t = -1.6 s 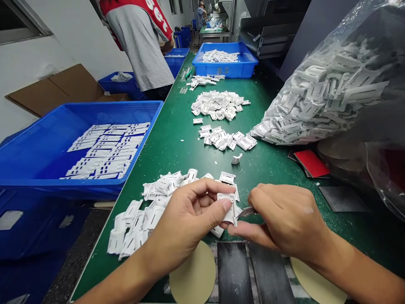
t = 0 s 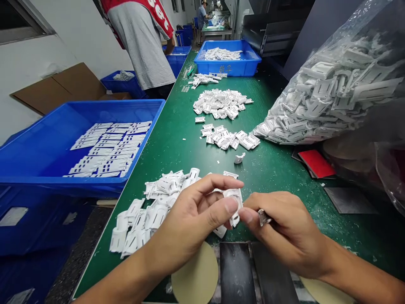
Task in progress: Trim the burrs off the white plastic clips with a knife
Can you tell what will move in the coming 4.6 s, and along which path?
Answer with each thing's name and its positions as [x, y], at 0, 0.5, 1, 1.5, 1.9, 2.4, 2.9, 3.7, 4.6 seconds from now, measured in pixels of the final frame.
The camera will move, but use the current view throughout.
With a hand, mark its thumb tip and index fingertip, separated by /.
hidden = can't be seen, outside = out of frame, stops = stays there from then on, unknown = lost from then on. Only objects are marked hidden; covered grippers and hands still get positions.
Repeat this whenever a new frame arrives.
small trimming knife: [263, 217] [251, 217] [252, 214] [251, 219] [251, 219] [251, 221] [269, 230] [267, 245] [286, 256]
white plastic clip: [233, 203] [233, 218] [237, 225] [237, 225] [237, 225] [236, 224] [222, 206] hidden hidden
white plastic clip: [239, 159] [239, 159] [239, 159] [239, 159] [239, 159] [239, 159] [239, 159] [234, 196] [242, 218]
left hand: [238, 200]/[242, 186] [232, 190]/[242, 217] [238, 195]/[245, 222] [236, 196]/[243, 223] [236, 196]/[243, 223] [235, 196]/[243, 222] [223, 185]/[232, 201] [227, 190]/[233, 182] [227, 215]/[230, 230]
right hand: [245, 212]/[249, 233] [238, 244]/[253, 217] [239, 246]/[256, 219] [240, 242]/[259, 225] [239, 240]/[260, 224] [237, 238]/[261, 225] [253, 249]/[271, 231] [254, 213]/[234, 207] [249, 222]/[247, 231]

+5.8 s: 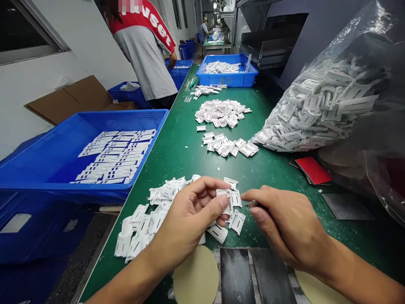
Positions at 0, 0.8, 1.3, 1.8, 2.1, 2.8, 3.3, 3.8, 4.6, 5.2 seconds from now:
small trimming knife: [252, 204] [250, 215] [251, 217] [251, 221] [251, 227] [278, 225] [250, 224] [246, 218] [246, 227] [263, 187]
white plastic clip: [225, 201] [234, 214] [235, 215] [235, 214] [234, 213] [226, 200] [232, 220] [236, 226] [236, 224] hidden
left hand: [232, 195]/[232, 187] [241, 208]/[239, 201] [242, 208]/[240, 201] [243, 207]/[239, 201] [241, 207]/[237, 201] [233, 204]/[237, 189] [233, 197]/[237, 213] [238, 204]/[238, 219] [239, 202]/[238, 220] [216, 201]/[229, 196]
right hand: [254, 209]/[243, 203] [235, 240]/[260, 222] [235, 241]/[264, 224] [234, 239]/[266, 228] [236, 240]/[267, 232] [260, 226]/[245, 201] [237, 246]/[252, 225] [234, 242]/[254, 225] [233, 237]/[258, 231] [246, 190]/[258, 196]

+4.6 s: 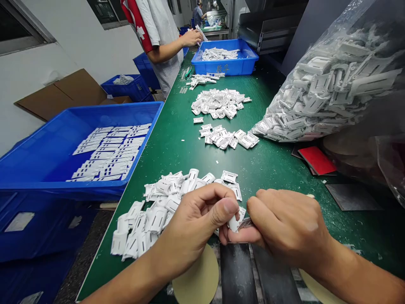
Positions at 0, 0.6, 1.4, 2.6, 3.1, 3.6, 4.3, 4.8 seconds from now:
small trimming knife: [246, 223] [265, 180] [245, 156] [266, 234] [279, 250] [297, 278] [294, 228] [263, 229]
white plastic clip: hidden hidden [241, 149] [236, 205] [239, 219] [244, 250] [254, 204] [224, 200]
left hand: [237, 198]/[237, 216] [214, 196]/[228, 191] [215, 187]/[217, 169] [224, 205]/[235, 200] [227, 208]/[237, 217] [200, 194]/[209, 212] [212, 218]/[207, 233] [223, 186]/[225, 186]
right hand: [232, 235]/[258, 227] [245, 183]/[259, 189] [241, 154]/[240, 146] [238, 209]/[247, 223] [244, 220]/[252, 238] [256, 240]/[259, 256] [261, 202]/[267, 219] [229, 235]/[235, 208]

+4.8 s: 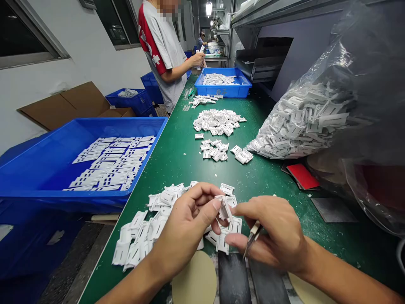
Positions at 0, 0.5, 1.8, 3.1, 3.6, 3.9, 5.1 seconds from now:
small trimming knife: [254, 231] [245, 211] [242, 218] [242, 223] [240, 218] [240, 219] [253, 234]
white plastic clip: [223, 209] [219, 210] [224, 214] [224, 223] [228, 227] [229, 227] hidden
left hand: [223, 197]/[225, 197] [224, 199]/[224, 198] [228, 204]/[228, 203] [225, 201]/[232, 211] [229, 206]/[234, 218] [230, 206]/[234, 217] [221, 195]/[221, 190]
right hand: [228, 237]/[232, 215] [230, 233]/[243, 213] [228, 227]/[253, 222] [229, 250]/[237, 220] [228, 241]/[246, 223] [229, 243]/[249, 227] [243, 251]/[258, 237]

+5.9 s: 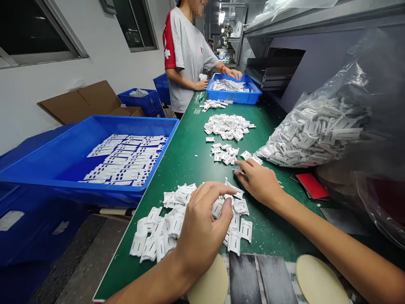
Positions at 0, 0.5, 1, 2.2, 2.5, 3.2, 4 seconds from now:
small trimming knife: [240, 172] [240, 166] [264, 205] [279, 249] [312, 219] [281, 207] [257, 212]
white plastic clip: hidden [231, 165] [243, 204] [250, 228] [280, 205] [230, 202] [237, 206]
left hand: [226, 199]/[238, 195] [226, 199]/[237, 195] [244, 209]/[251, 201] [231, 209]/[234, 226] [252, 252]/[232, 274] [230, 193]/[233, 186] [242, 201]/[242, 192]
right hand: [238, 171]/[235, 164] [233, 167]/[234, 162] [247, 203]/[246, 215] [260, 233]/[269, 248] [288, 204]/[297, 224] [255, 213]/[257, 198] [245, 227]/[251, 212]

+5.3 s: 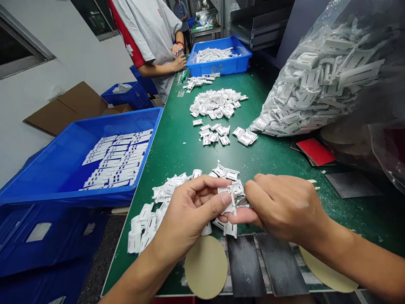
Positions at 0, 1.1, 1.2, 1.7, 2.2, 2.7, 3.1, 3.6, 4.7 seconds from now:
small trimming knife: [242, 201] [252, 200] [244, 207] [241, 204] [241, 206] [273, 213] [238, 153] [252, 161] [262, 192]
white plastic clip: [227, 200] [220, 197] [226, 209] [232, 215] [230, 213] hidden hidden hidden hidden
white plastic clip: hidden hidden hidden hidden hidden hidden hidden [225, 162] [234, 181]
left hand: [232, 195]/[231, 185] [222, 187]/[231, 187] [225, 188]/[233, 191] [234, 194]/[241, 199] [233, 192]/[241, 196] [226, 188]/[232, 182] [219, 186]/[228, 183] [219, 187]/[224, 164] [233, 205]/[242, 196]
right hand: [228, 217]/[256, 205] [237, 212]/[237, 206] [232, 233]/[241, 208] [229, 232]/[250, 208] [230, 232]/[252, 211] [261, 241]/[267, 216] [230, 152]/[230, 149] [225, 165]/[232, 172] [241, 188]/[224, 181]

